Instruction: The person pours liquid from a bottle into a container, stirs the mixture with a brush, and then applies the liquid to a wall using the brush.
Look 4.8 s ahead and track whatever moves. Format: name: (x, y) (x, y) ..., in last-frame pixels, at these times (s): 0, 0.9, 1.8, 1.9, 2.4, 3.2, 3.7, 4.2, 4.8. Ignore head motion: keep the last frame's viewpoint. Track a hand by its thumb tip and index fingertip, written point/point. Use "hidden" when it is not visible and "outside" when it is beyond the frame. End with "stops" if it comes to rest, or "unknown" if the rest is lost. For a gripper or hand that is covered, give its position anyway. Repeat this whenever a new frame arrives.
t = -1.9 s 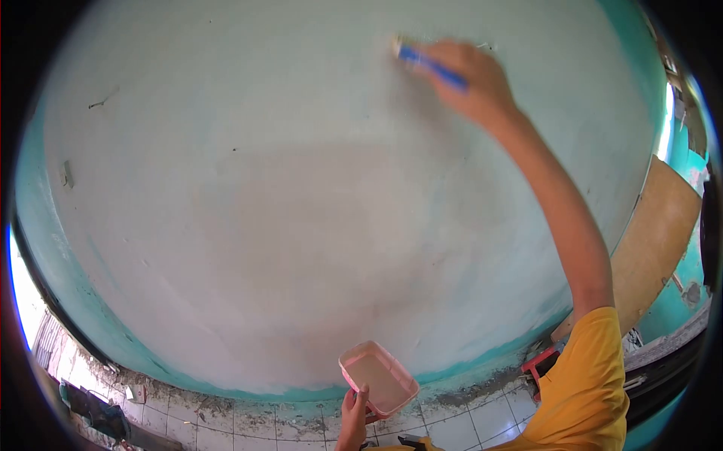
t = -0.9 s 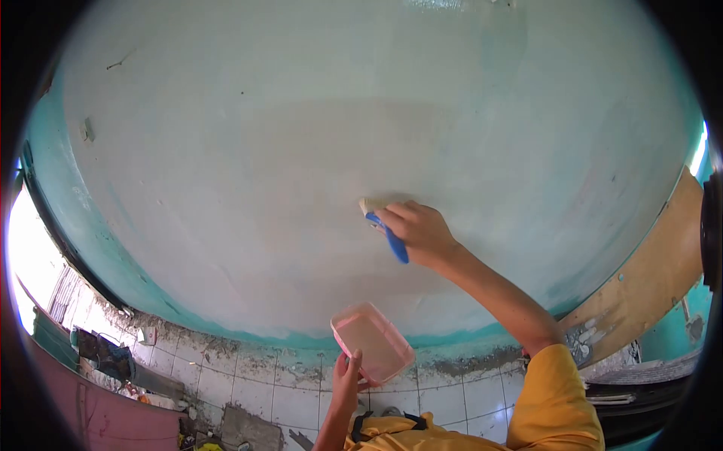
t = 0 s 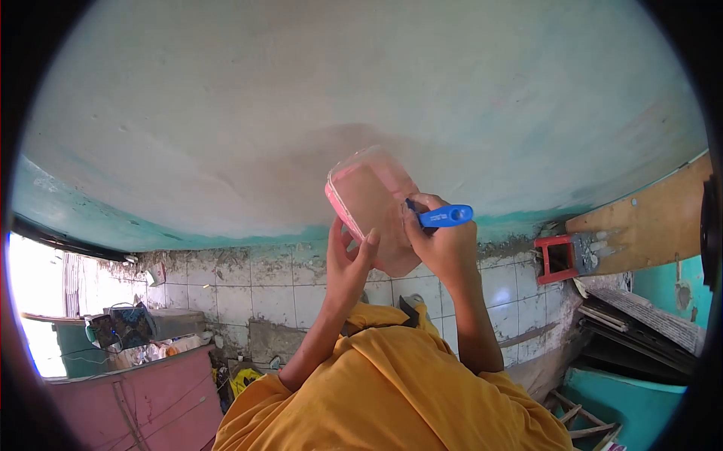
paintbrush with blue handle: (427, 219) (456, 210) hidden outside hidden hidden hidden outside outside
pink rectangular plastic container: (373, 210) (363, 213) (362, 212) (363, 210) (376, 212) (383, 220) (383, 226) (366, 229) (361, 227)
left hand: (375, 231)/(348, 211) (345, 227)/(341, 217) (339, 227)/(342, 218) (340, 225)/(342, 217) (352, 229)/(353, 222) (365, 240)/(362, 230) (365, 244)/(362, 229) (344, 244)/(349, 234) (340, 242)/(344, 235)
right hand: (409, 214)/(415, 201) (446, 195)/(454, 180) unknown

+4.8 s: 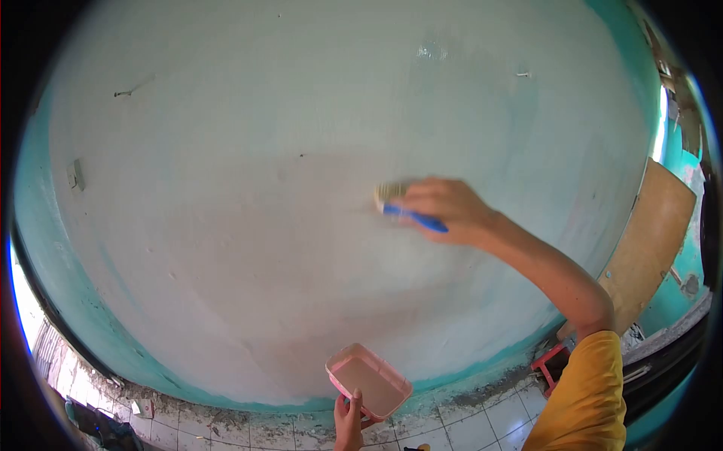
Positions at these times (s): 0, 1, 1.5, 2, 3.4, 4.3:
paintbrush with blue handle: (407, 213) (410, 67) (386, 219) (374, 166) (416, 238) (412, 295)
pink rectangular plastic container: (369, 382) (364, 377) (362, 379) (364, 380) (369, 384) (384, 396)
left hand: (356, 393)/(356, 391) (349, 386)/(350, 386) (348, 387)/(349, 385) (350, 387)/(351, 388) (355, 392)/(354, 391) (374, 406)/(370, 406)
right hand: (405, 220)/(396, 210) (397, 69)/(403, 62) (382, 227)/(388, 223) (377, 169)/(361, 151) (421, 241)/(411, 222) (419, 299)/(404, 290)

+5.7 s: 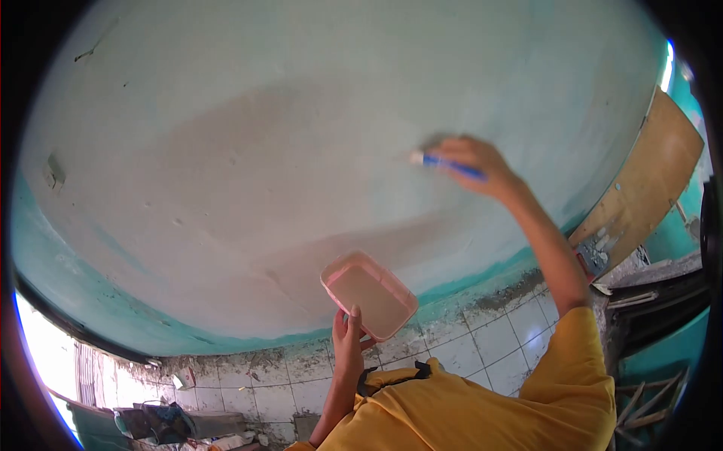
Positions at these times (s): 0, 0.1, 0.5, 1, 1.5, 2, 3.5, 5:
paintbrush with blue handle: (443, 165) (451, 107) (415, 220) (404, 298) (381, 309) (366, 298) (369, 289) (362, 296)
pink rectangular plastic container: (369, 295) (367, 296) (357, 292) (351, 295) (348, 300) (350, 305) stops
left hand: (352, 309)/(354, 304) (351, 308)/(353, 304) (341, 303)/(341, 299) (349, 316)/(332, 301) (347, 322)/(337, 311) (338, 318)/(349, 312) stops
right hand: (444, 167)/(434, 153) (450, 108)/(440, 92) (414, 222)/(407, 210) (388, 295)/(388, 277) (371, 307)/(374, 300) (358, 301)/(361, 297) (359, 292)/(364, 291) (352, 296)/(357, 294)

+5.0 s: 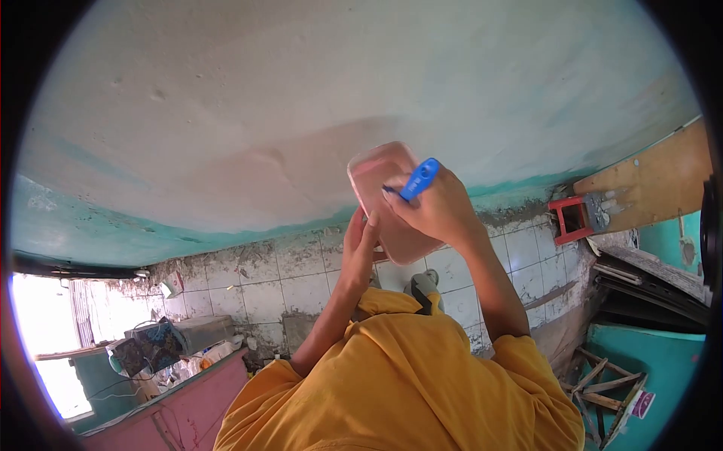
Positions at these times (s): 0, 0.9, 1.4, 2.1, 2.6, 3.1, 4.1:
paintbrush with blue handle: (408, 189) (399, 174) (410, 187) (438, 167) (467, 158) (515, 74) hidden
pink rectangular plastic container: (391, 203) (389, 208) (373, 197) (374, 194) (369, 198) (376, 192) (382, 187)
left hand: (374, 213)/(378, 204) (367, 215)/(372, 208) (349, 208)/(354, 200) (352, 205)/(347, 199) (348, 210)/(349, 203) (350, 207)/(356, 198) (356, 197)/(365, 193)
right hand: (395, 188)/(400, 186) (389, 182)/(395, 176) (397, 190)/(401, 178) (417, 164)/(421, 154) (462, 145)/(460, 141) (521, 64)/(507, 49) unknown

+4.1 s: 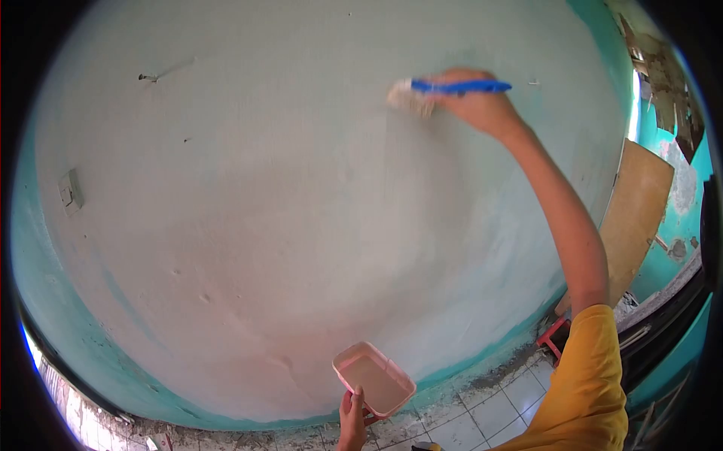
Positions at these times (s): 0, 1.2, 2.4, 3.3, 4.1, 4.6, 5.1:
paintbrush with blue handle: (438, 89) (423, 217) (431, 53) (407, 54) (394, 68) (393, 199) (380, 317)
pink rectangular plastic container: (374, 380) (383, 390) (396, 398) (382, 396) (351, 393) (344, 399) (339, 400)
left hand: (356, 388)/(361, 386) (369, 402)/(370, 399) (385, 411)/(384, 409) (370, 408)/(373, 406) (333, 403)/(340, 400) (326, 407)/(331, 404) (321, 408)/(327, 405)
right hand: (429, 96)/(426, 85) (424, 211)/(414, 197) (415, 64)/(419, 60) (402, 64)/(403, 56) (387, 87)/(382, 71) (386, 203)/(379, 197) (385, 310)/(371, 299)

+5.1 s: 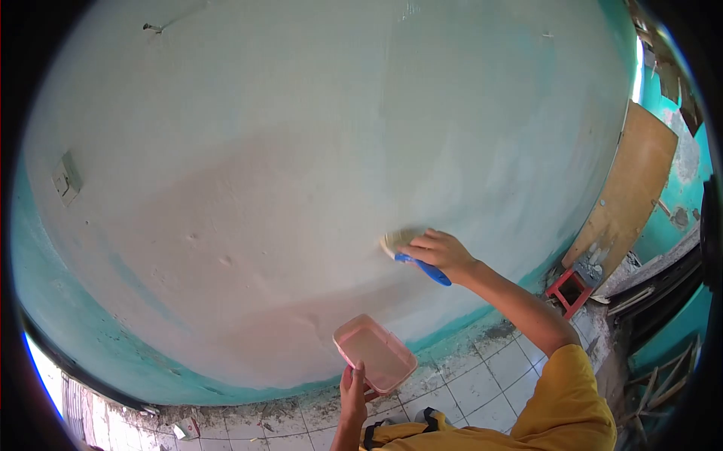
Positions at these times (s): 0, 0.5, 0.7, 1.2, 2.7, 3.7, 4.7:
paintbrush with blue handle: (413, 259) (439, 142) (420, 260) (456, 148) (468, 179) (469, 229) (490, 177)
pink rectangular plastic container: (374, 354) (377, 357) (374, 358) (378, 360) (403, 370) (415, 370) (418, 368)
left hand: (358, 364)/(360, 361) (361, 368)/(362, 365) (359, 368)/(360, 366) (362, 369)/(362, 366) (393, 384)/(388, 380) (406, 383)/(399, 379) (411, 383)/(403, 379)
right hand: (418, 252)/(404, 241) (438, 145)/(429, 127) (424, 252)/(412, 242) (455, 150)/(450, 132) (468, 181)/(462, 163) (469, 231)/(461, 223) (489, 177)/(487, 164)

